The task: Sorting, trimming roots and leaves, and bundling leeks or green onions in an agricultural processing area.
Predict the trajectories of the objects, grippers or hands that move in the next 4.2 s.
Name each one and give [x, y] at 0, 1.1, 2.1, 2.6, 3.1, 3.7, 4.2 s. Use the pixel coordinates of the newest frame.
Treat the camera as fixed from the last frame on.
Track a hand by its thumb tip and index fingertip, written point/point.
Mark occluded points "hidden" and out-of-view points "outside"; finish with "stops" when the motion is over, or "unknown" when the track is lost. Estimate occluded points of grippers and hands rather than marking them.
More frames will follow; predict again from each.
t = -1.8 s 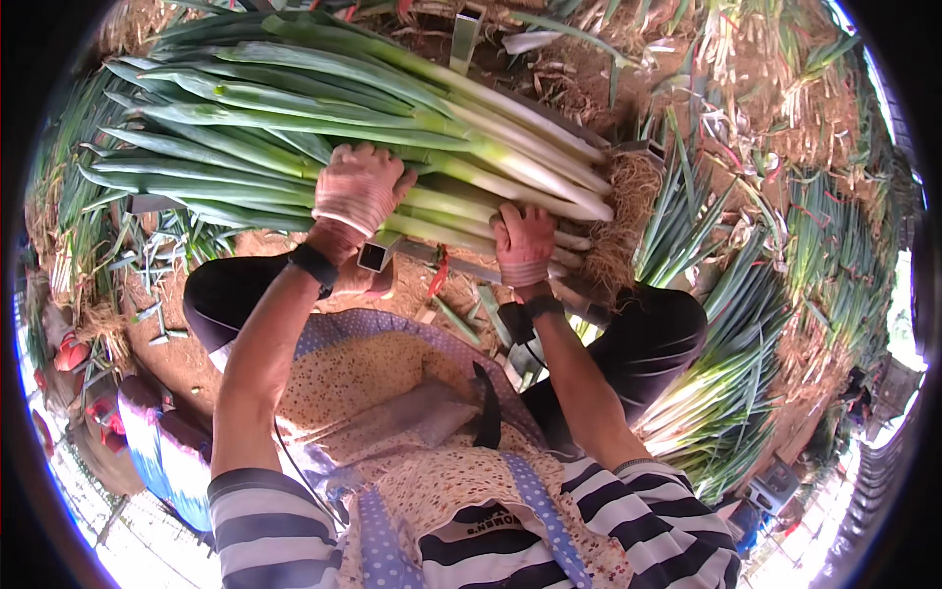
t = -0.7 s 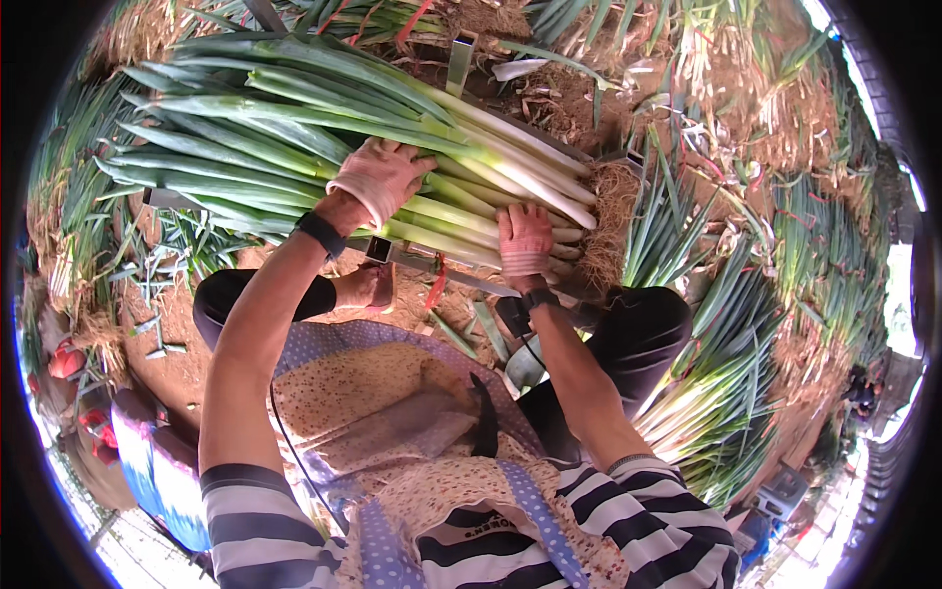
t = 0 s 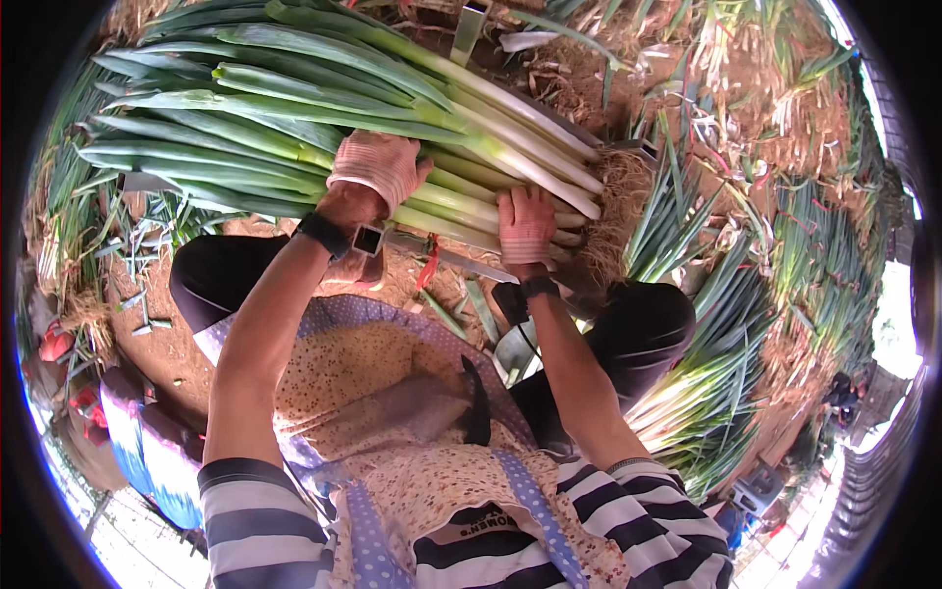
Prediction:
stack of leeks: [386, 135] [395, 137] [386, 135] [396, 135] [413, 147] [423, 142] [456, 156]
left hand: [427, 170]/[404, 165] [430, 169]/[412, 166] [408, 133]/[392, 129] [413, 133]/[409, 107] [406, 139]/[394, 121] [408, 143]/[399, 119] [410, 114]/[396, 89]
right hand: [500, 198]/[509, 202] [487, 186]/[498, 182] [509, 163]/[531, 139] [509, 188]/[512, 180] [516, 178]/[533, 162] [512, 189]/[525, 187] [622, 193]/[632, 202]

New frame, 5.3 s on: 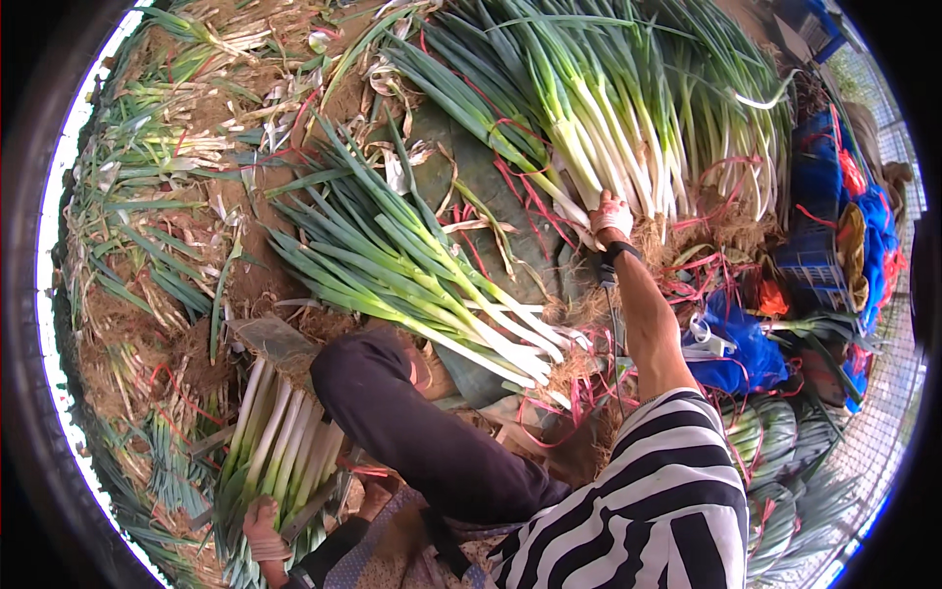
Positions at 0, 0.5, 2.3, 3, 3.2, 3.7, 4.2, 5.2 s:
handful of leeks: [562, 130] [540, 140] [246, 480] [250, 458] stops
thick leek: hidden hidden hidden hidden hidden hidden [549, 139] [264, 422]
left hand: [262, 502]/[267, 499] [307, 458]/[307, 446] [213, 495]/[199, 501] [241, 479]/[234, 486] [235, 480]/[228, 490] [219, 437]/[216, 430] [333, 466]/[332, 458] [177, 414]/[195, 381]
right hand: [594, 215]/[604, 197] [573, 248]/[582, 247] [298, 365]/[286, 361] [288, 366]/[285, 363] [220, 402]/[224, 394] [626, 301]/[636, 285] [583, 243]/[596, 232] [596, 522]/[599, 485]

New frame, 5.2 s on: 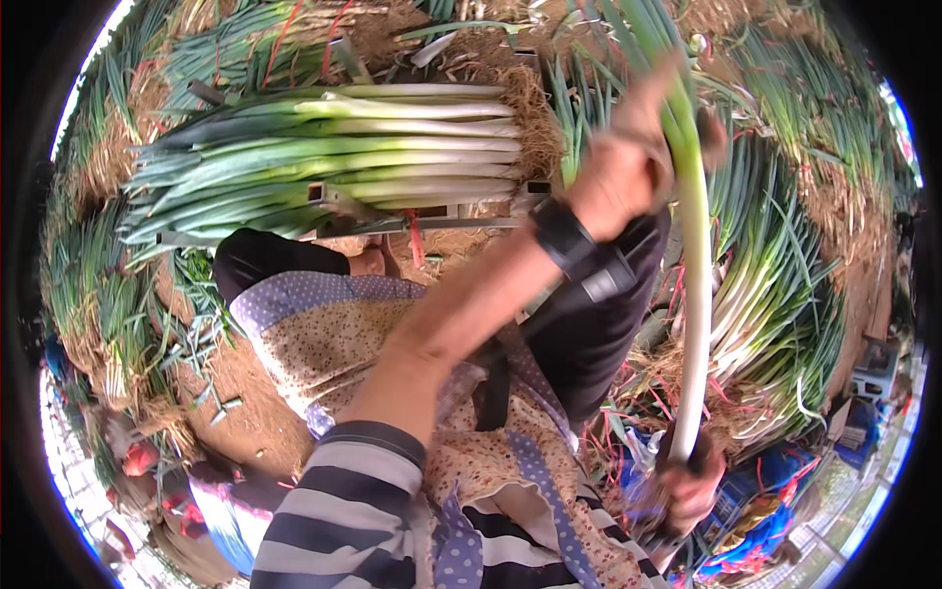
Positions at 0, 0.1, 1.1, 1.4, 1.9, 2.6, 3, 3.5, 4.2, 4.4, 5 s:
thick leek: [687, 169] [601, 69] [324, 199] [298, 226] [311, 219] [340, 203] [339, 201] [334, 199] [353, 192] stops
long slender leek: hidden hidden hidden hidden hidden hidden hidden hidden [741, 265] [741, 265] [701, 264]
left hand: [666, 66]/[687, 92] outside [276, 187]/[291, 202] [212, 204]/[203, 224] [209, 187]/[184, 221] [332, 199]/[337, 178] [343, 210]/[351, 182] [345, 209]/[354, 182] [310, 203]/[317, 181] [302, 200]/[311, 182] [292, 222]/[300, 192]
right hand: [668, 448]/[680, 427] [685, 371]/[695, 340] [522, 194]/[527, 187] [535, 195]/[543, 186] [538, 201]/[547, 187] [520, 194]/[523, 175] [511, 206]/[516, 190] [486, 176]/[491, 149] [697, 175]/[706, 160] [725, 328]/[723, 327] [673, 315]/[680, 320]

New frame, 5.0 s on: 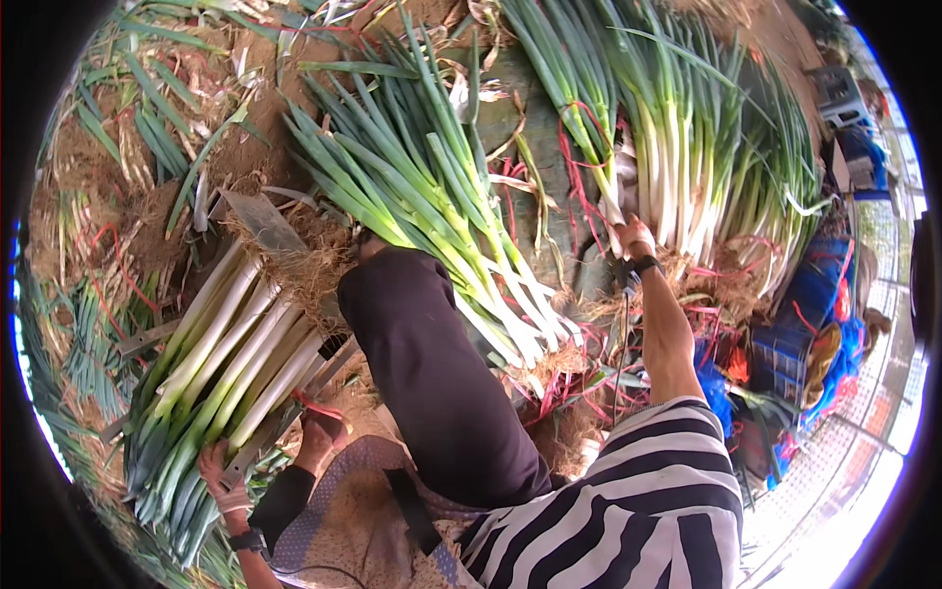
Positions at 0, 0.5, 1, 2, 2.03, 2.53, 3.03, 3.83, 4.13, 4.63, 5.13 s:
long slender leek: [593, 159] [559, 169] [581, 162] [764, 91] [770, 83] hidden [262, 259] [222, 412] [213, 421] [213, 430] [229, 444]
left hand: [238, 472]/[222, 451] [238, 456]/[222, 437] [238, 457]/[225, 439] [247, 424]/[227, 399] [250, 420]/[228, 393] [245, 419]/[232, 404] [242, 420]/[230, 400] [222, 450]/[204, 441] [217, 444]/[193, 437] [220, 441]/[207, 429] [225, 447]/[223, 437]
right hand: [608, 224]/[618, 220] [628, 224]/[634, 219] [597, 268]/[615, 251] unknown

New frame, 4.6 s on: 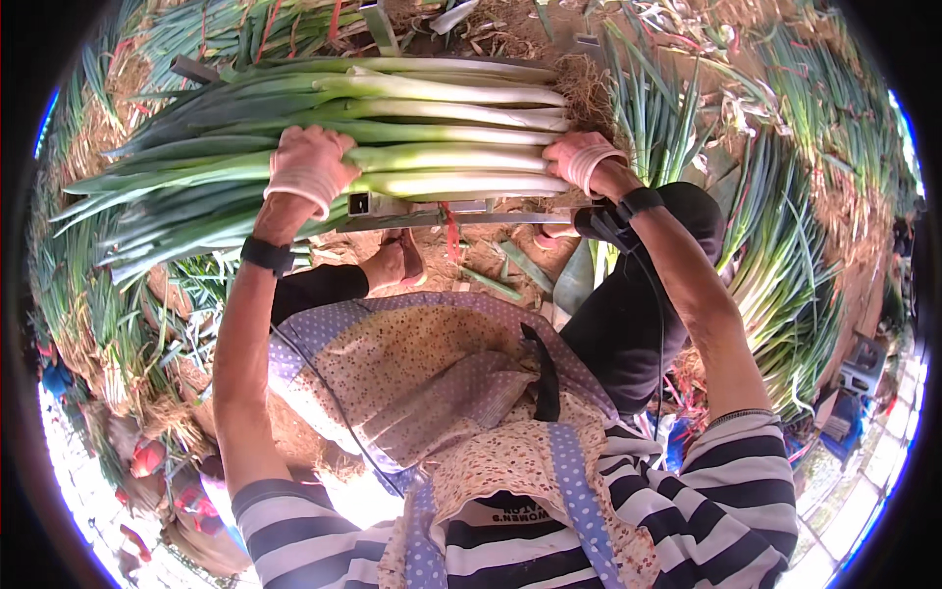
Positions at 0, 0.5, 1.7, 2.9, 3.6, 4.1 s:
long slender leek: [339, 159] [349, 183] [342, 173] [380, 162] stops
left hand: [356, 170]/[346, 150] [352, 180]/[357, 172] [381, 163]/[357, 171] [324, 140]/[291, 146] [329, 147]/[300, 156] [329, 152]/[301, 165]
right hand: [553, 168]/[555, 163] [557, 180]/[558, 179] [549, 174]/[548, 175] [632, 377]/[640, 372] [674, 307]/[682, 310] [677, 290]/[677, 294]

